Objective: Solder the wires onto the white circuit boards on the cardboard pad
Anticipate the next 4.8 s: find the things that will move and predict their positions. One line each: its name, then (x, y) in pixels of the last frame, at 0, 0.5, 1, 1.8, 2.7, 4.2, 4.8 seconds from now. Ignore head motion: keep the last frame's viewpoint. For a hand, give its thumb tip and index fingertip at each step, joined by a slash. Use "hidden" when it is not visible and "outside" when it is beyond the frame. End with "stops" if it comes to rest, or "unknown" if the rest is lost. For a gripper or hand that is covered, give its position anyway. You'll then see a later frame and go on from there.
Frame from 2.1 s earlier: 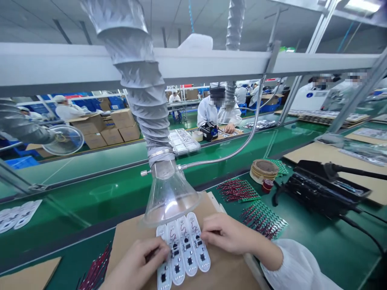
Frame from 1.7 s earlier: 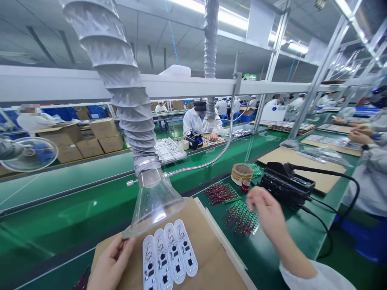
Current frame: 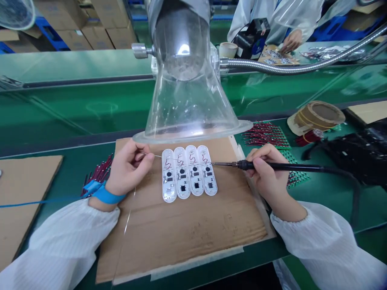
black soldering iron: (254, 165) (249, 167) (251, 166) (246, 170) (237, 171) (232, 174) (240, 172)
left hand: (153, 155)/(147, 156) (156, 157)/(148, 161) (157, 157)/(152, 162) (159, 157)/(156, 162) (150, 151)/(149, 156) (155, 152)/(154, 157) (141, 149)/(137, 153)
right hand: (254, 156)/(254, 164) (247, 160)/(245, 165) (249, 158)/(247, 163) (241, 162)/(241, 168) (231, 164)/(232, 169) (224, 169)/(226, 171) (240, 163)/(237, 167)

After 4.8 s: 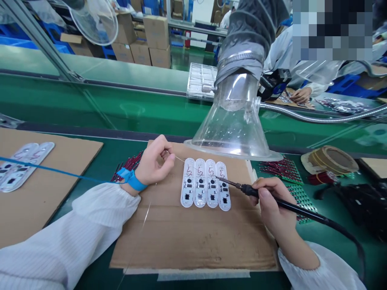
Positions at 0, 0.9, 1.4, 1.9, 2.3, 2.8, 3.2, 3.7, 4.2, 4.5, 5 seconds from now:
black soldering iron: (259, 194) (241, 191) (241, 190) (237, 191) (236, 192) (232, 193) (229, 193) (232, 192) (226, 193) (225, 193) (241, 189)
thin silver solder wire: (148, 211) (150, 208) (149, 208) (149, 210) (148, 210) (147, 211) (147, 211) (146, 211) (147, 212) (148, 211) (145, 219)
left hand: (173, 155)/(170, 157) (177, 159)/(174, 163) (177, 159)/(175, 162) (176, 158)/(173, 163) (176, 158)/(174, 162) (172, 156)/(170, 159) (174, 157)/(171, 161) (173, 156)/(170, 160) (173, 158)/(171, 161) (174, 159)/(171, 161) (177, 158)/(176, 162)
right hand: (259, 186)/(255, 190) (235, 183)/(233, 187) (237, 183)/(235, 186) (228, 185)/(229, 186) (229, 186)/(228, 188) (224, 189)/(224, 188) (219, 188)/(219, 187) (225, 188)/(224, 186) (215, 190)/(216, 187) (214, 189)/(215, 186) (229, 185)/(227, 178)

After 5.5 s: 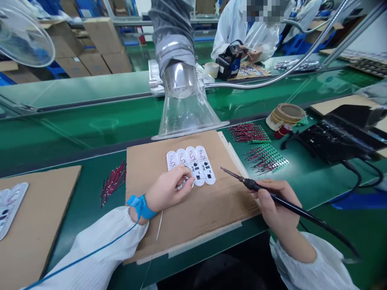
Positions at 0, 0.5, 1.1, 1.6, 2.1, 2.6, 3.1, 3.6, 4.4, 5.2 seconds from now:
black soldering iron: (264, 191) (257, 195) (255, 197) (256, 196) (251, 198) (246, 195) (242, 196) (241, 197) (239, 197) (243, 195)
left hand: (191, 176)/(189, 182) (193, 178)/(192, 182) (195, 179)/(193, 182) (194, 179)/(193, 183) (195, 180)/(193, 184) (183, 173)/(182, 178) (188, 176)/(187, 180) stops
right hand: (254, 189)/(255, 185) (249, 190)/(248, 190) (245, 193)/(245, 191) (246, 193)/(246, 191) (241, 195)/(242, 193) (237, 191)/(237, 189) (233, 193)/(233, 193) (231, 193)/(231, 191) (230, 194)/(230, 191) (235, 189)/(233, 189)

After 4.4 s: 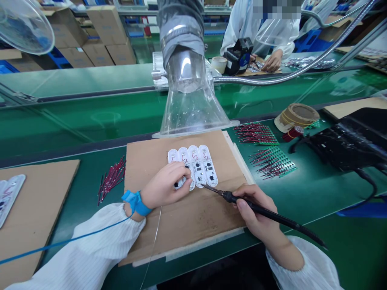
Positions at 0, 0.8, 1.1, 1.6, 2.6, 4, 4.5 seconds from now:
black soldering iron: (244, 202) (247, 200) (250, 198) (252, 199) (254, 194) (246, 199) (242, 202)
thin silver solder wire: (158, 223) (159, 221) (159, 221) (158, 219) (149, 220) (157, 223) (157, 224)
left hand: (189, 177)/(187, 183) (189, 177)/(188, 182) (189, 177)/(188, 182) (183, 173)/(182, 177) (175, 168)/(174, 171) (190, 179)/(189, 182) (190, 178)/(188, 183)
right hand: (234, 198)/(234, 196) (239, 194)/(237, 193) (242, 193)/(240, 192) (246, 194)/(244, 192) (252, 189)/(248, 188) (238, 195)/(236, 194) (233, 197)/(231, 195)

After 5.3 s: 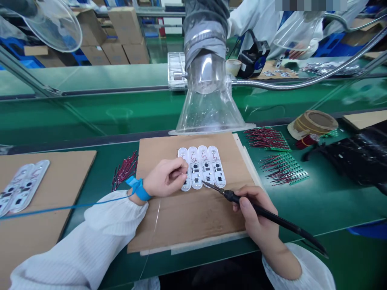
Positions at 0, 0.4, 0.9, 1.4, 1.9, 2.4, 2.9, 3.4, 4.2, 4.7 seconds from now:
black soldering iron: (246, 202) (245, 201) (245, 203) (245, 203) (241, 203) (238, 203) (242, 197) (233, 204) (238, 198) (239, 204)
thin silver solder wire: (158, 214) (161, 215) (162, 215) (162, 215) (161, 215) (161, 216) (162, 215) (176, 235) (137, 213) (136, 216)
left hand: (184, 175)/(181, 177) (193, 178)/(190, 183) (193, 178)/(190, 183) (193, 178)/(191, 183) (192, 178)/(190, 183) (192, 179)/(189, 185) (193, 178)/(190, 184) (219, 205)/(218, 209) (158, 168)/(155, 176) (163, 173)/(157, 182)
right hand: (237, 197)/(235, 196) (238, 194)/(236, 196) (238, 196)/(235, 197) (237, 196)/(234, 196) (233, 196)/(231, 196) (229, 198)/(228, 197) (237, 196)/(234, 190) (221, 205)/(218, 208) (228, 200)/(231, 191) (232, 201)/(232, 199)

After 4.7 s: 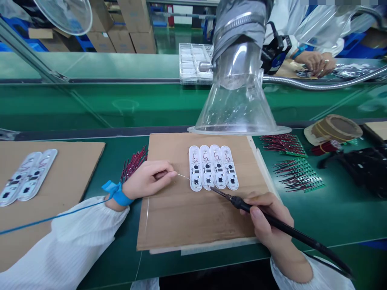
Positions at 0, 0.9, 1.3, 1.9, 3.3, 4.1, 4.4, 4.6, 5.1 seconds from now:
black soldering iron: (254, 210) (249, 209) (245, 209) (245, 209) (243, 209) (247, 207) (253, 200) (250, 199) (242, 208)
left hand: (175, 172)/(168, 180) (170, 171)/(160, 181) (170, 172)/(162, 182) (170, 171)/(161, 182) (172, 172)/(161, 182) (172, 172)/(161, 182) (169, 171)/(163, 180) (170, 174)/(167, 179) (168, 173)/(163, 177)
right hand: (246, 206)/(246, 204) (242, 205)/(240, 204) (238, 205)/(237, 205) (240, 206)/(238, 205) (235, 205)/(233, 202) (243, 206)/(239, 200) (250, 201)/(247, 190) (241, 199)/(241, 189) (235, 208)/(232, 202)

